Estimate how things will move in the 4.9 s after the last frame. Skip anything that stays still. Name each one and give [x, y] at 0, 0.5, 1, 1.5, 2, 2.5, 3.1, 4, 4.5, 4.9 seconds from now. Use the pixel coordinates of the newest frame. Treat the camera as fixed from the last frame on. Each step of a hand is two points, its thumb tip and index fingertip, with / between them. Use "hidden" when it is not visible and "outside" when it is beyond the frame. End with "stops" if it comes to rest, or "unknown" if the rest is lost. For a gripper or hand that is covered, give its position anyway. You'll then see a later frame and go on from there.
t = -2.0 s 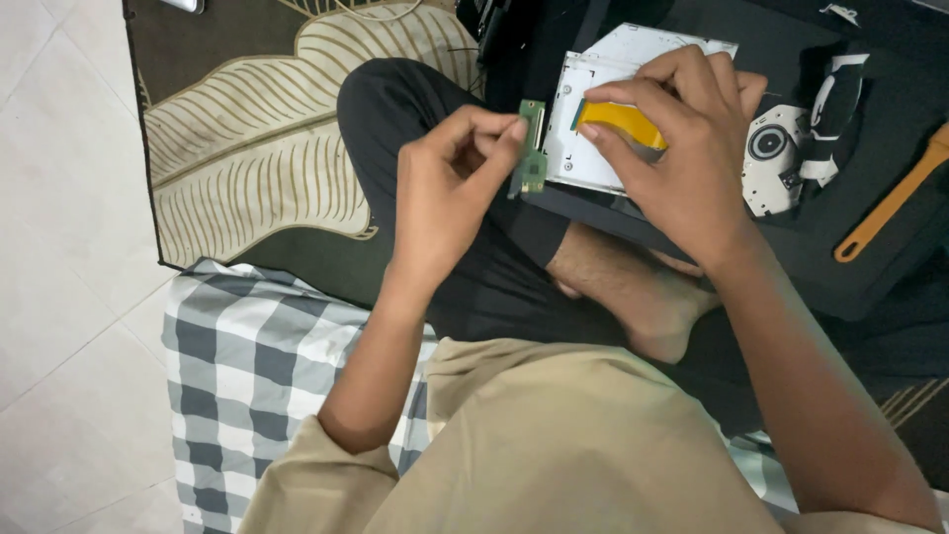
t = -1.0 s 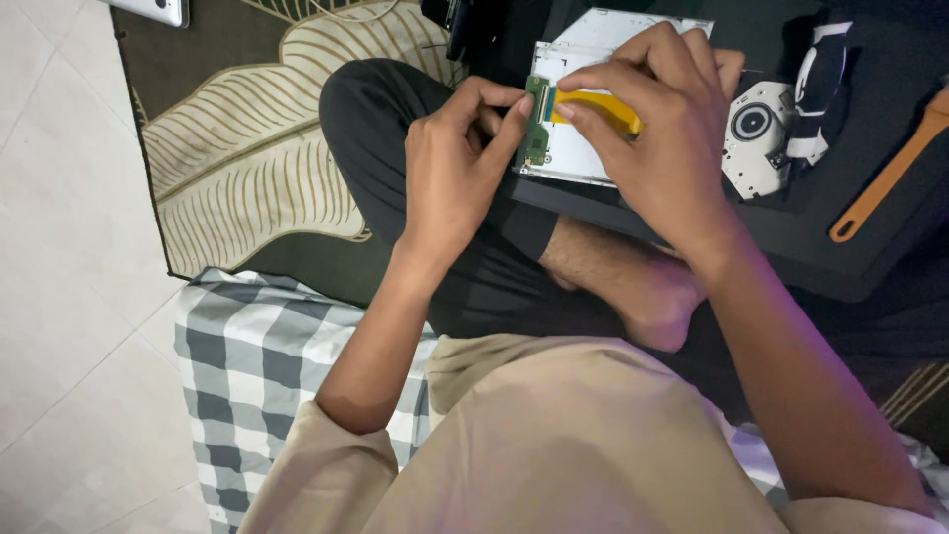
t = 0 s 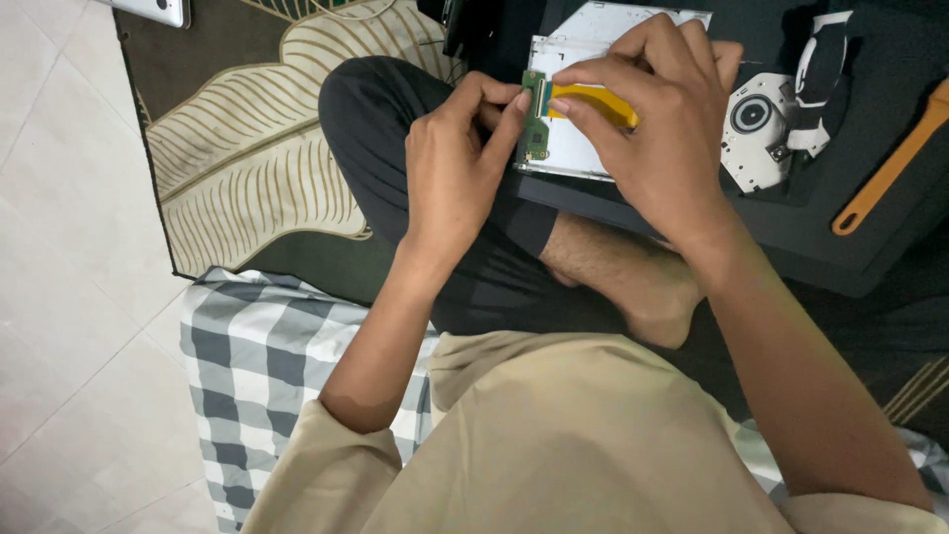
right hand: [545, 96]/[555, 73] [544, 93]/[554, 76] [544, 95]/[557, 72] [550, 91]/[562, 79] [549, 94]/[561, 75] [548, 93]/[558, 79] [548, 92]/[559, 76] [553, 86]/[564, 79] [554, 96]/[558, 100] [556, 129]/[546, 117]

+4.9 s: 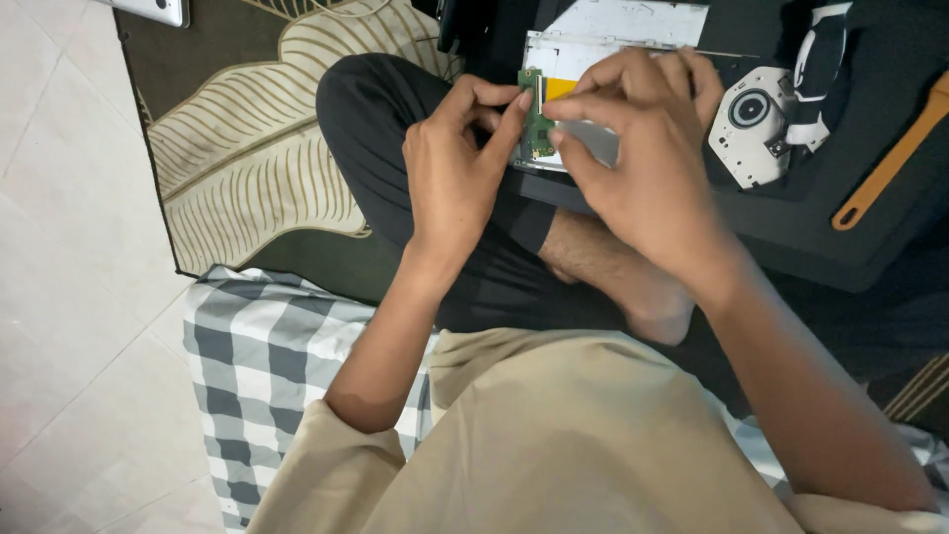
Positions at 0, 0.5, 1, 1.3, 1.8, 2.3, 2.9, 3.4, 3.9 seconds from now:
small green circuit board: [535, 114] [531, 118] [490, 148] [492, 197] [507, 217] [505, 213] [505, 213] [508, 208] [508, 101]
left hand: [524, 101]/[521, 106] [516, 104]/[514, 89] [473, 134]/[490, 126] [482, 182]/[487, 188] [500, 208]/[498, 217] [495, 204]/[499, 208] [494, 202]/[500, 209] [498, 198]/[510, 200] [493, 87]/[511, 81]
right hand: [551, 125]/[540, 112] [569, 118]/[563, 100] [559, 82]/[540, 76] [563, 90]/[546, 94] [579, 95]/[549, 89] [603, 100]/[565, 95] [596, 85]/[543, 73] [544, 96]/[547, 94] [550, 82]/[544, 74]

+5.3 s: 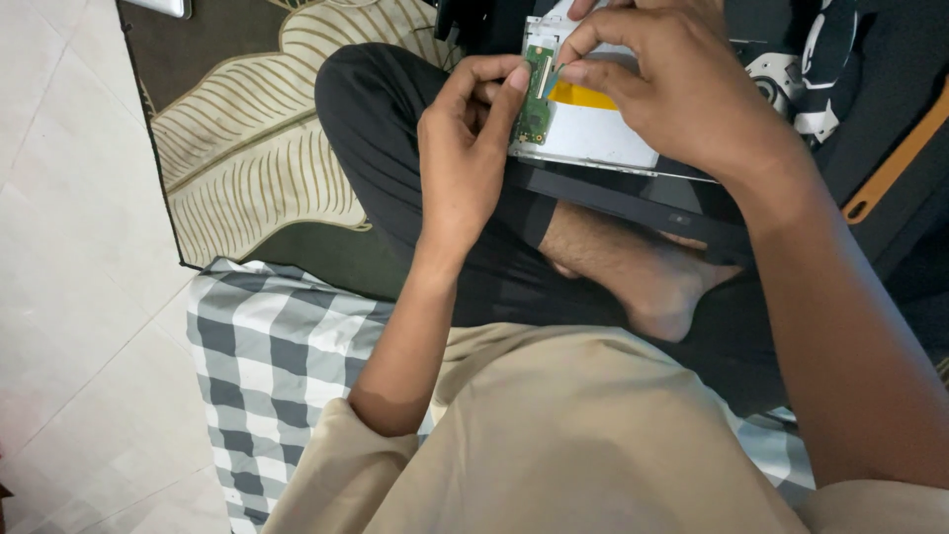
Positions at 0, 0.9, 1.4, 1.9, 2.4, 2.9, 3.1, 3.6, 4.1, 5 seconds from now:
small green circuit board: [535, 96] [539, 94] [537, 93] [536, 94] [533, 94] [536, 95] [518, 98] [444, 162] [451, 139] [458, 140]
left hand: [517, 80]/[530, 70] [525, 77]/[534, 62] [523, 80]/[534, 62] [526, 79]/[536, 60] [521, 81]/[532, 62] [523, 78]/[531, 67] [503, 80]/[516, 69] [418, 146]/[436, 148] [524, 143]/[466, 103] [524, 140]/[473, 108]
right hand: [570, 64]/[569, 68] [563, 66]/[566, 64] [571, 69]/[565, 49] [568, 70]/[568, 60] [567, 67]/[569, 62] [562, 71]/[565, 61] [559, 67]/[562, 64] [581, 149]/[575, 100] [566, 158]/[559, 86] [547, 156]/[547, 82]

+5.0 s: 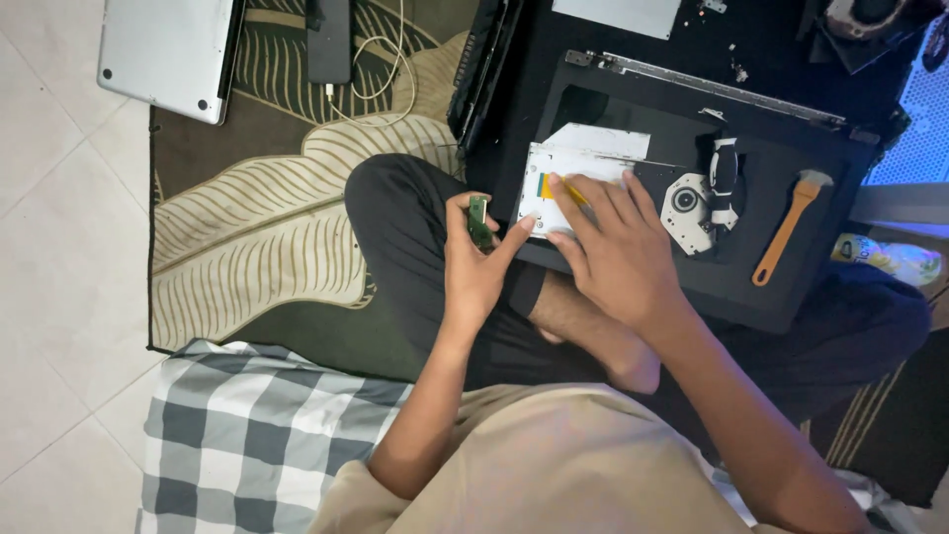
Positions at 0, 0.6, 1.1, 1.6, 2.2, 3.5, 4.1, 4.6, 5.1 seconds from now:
small green circuit board: [479, 221] [477, 222] [477, 218] [479, 218] [463, 221] [667, 2] stops
orange-handled brush: [789, 225] [789, 225] [789, 225] [789, 225] [789, 225] [789, 225] [789, 225] [843, 224] [827, 207]
left hand: [529, 222]/[486, 200] [528, 223]/[485, 202] [531, 219]/[486, 200] [529, 216]/[486, 200] [486, 217]/[472, 206] [669, 31]/[671, 10] [575, 201]/[578, 171] [610, 206]/[620, 170] [617, 204]/[622, 173]
right hand: [548, 233]/[548, 183] [558, 246]/[566, 187] [539, 237]/[549, 185] [536, 227]/[550, 173] [606, 287]/[599, 259] [739, 339]/[739, 342] [760, 253]/[795, 265] [843, 257]/[837, 264] [817, 245]/[817, 216]

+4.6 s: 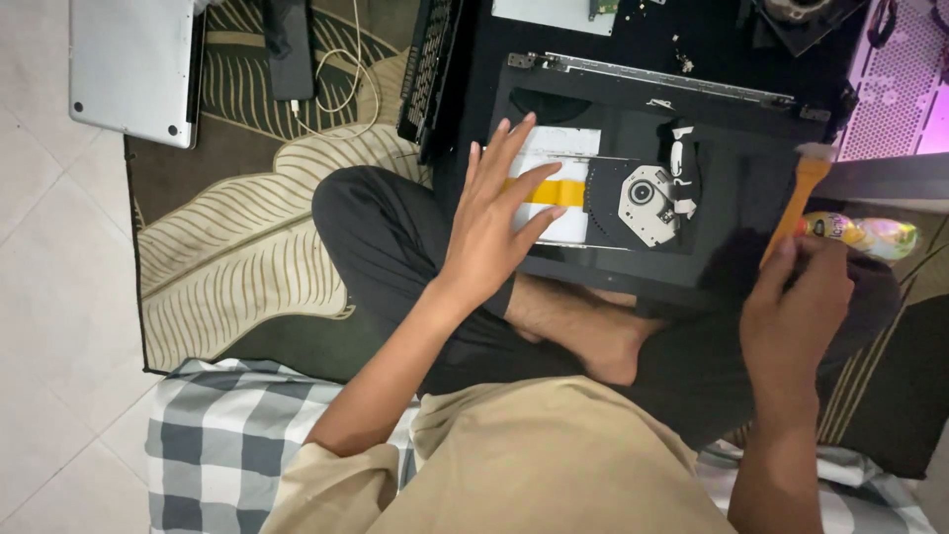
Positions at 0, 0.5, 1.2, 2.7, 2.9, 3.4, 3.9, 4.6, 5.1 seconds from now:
orange-handled brush: [793, 208] [773, 192] [761, 219] [607, 230] [552, 230] [501, 208] [592, 155] [755, 226] [734, 260]
black and white screwdriver: [682, 168] [682, 168] [708, 157] [754, 183] stops
left hand: [559, 206]/[564, 171] [565, 204]/[567, 173] [572, 203]/[570, 166] [519, 241]/[467, 183] [512, 244]/[473, 190] [509, 246]/[472, 192] [509, 244]/[475, 193] [514, 239]/[470, 177] [526, 247]/[483, 185]
right hand: [793, 241]/[789, 248] [765, 232]/[764, 203] [731, 195]/[747, 200] [612, 219]/[614, 217] [528, 233]/[530, 226] [485, 209]/[480, 208] [574, 151]/[582, 153] [722, 218]/[723, 226] [658, 246]/[714, 271]

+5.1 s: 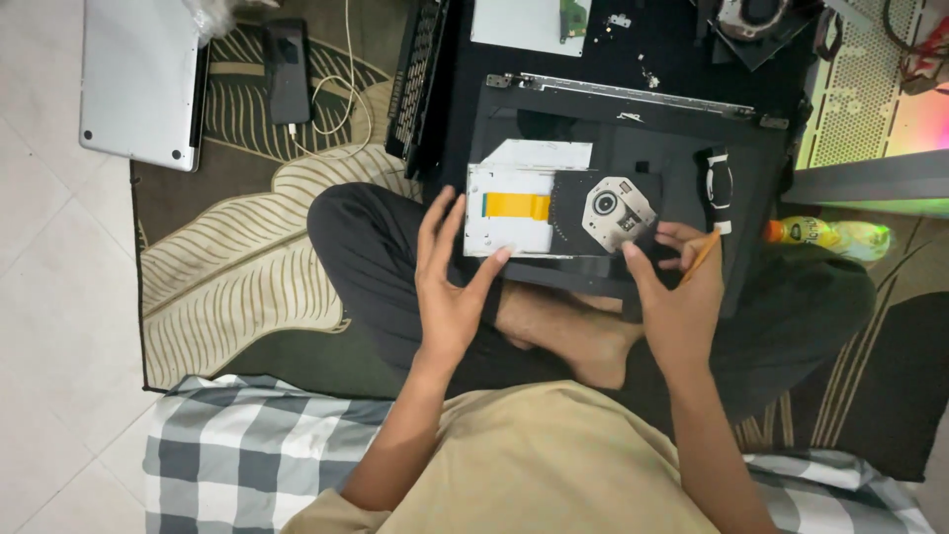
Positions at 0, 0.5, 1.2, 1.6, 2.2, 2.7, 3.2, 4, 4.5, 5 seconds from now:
optical drive with yellow ribbon cable: [564, 208] [561, 225] [579, 226] [582, 234] [573, 236] [569, 240] [581, 232] [589, 281] [599, 291] [606, 292]
orange-handled brush: [700, 260] [696, 256] [754, 270] [756, 280] [717, 279] [698, 280] [761, 275] [792, 333] [800, 344] [796, 344]
left hand: [505, 252]/[461, 194] [464, 232]/[481, 210] [446, 228]/[469, 196] [483, 236]/[478, 207] [505, 243]/[502, 214] [505, 249]/[515, 221] [457, 241]/[453, 203] [536, 302]/[444, 211] [538, 303]/[446, 227] [535, 303]/[464, 237]
right hand: [629, 248]/[681, 270] [640, 237]/[687, 260] [695, 246]/[742, 264] [701, 256]/[747, 277] [656, 252]/[705, 278] [635, 253]/[680, 275] [700, 247]/[747, 262] [746, 276]/[791, 339] [756, 298]/[801, 319] [755, 301]/[792, 304]

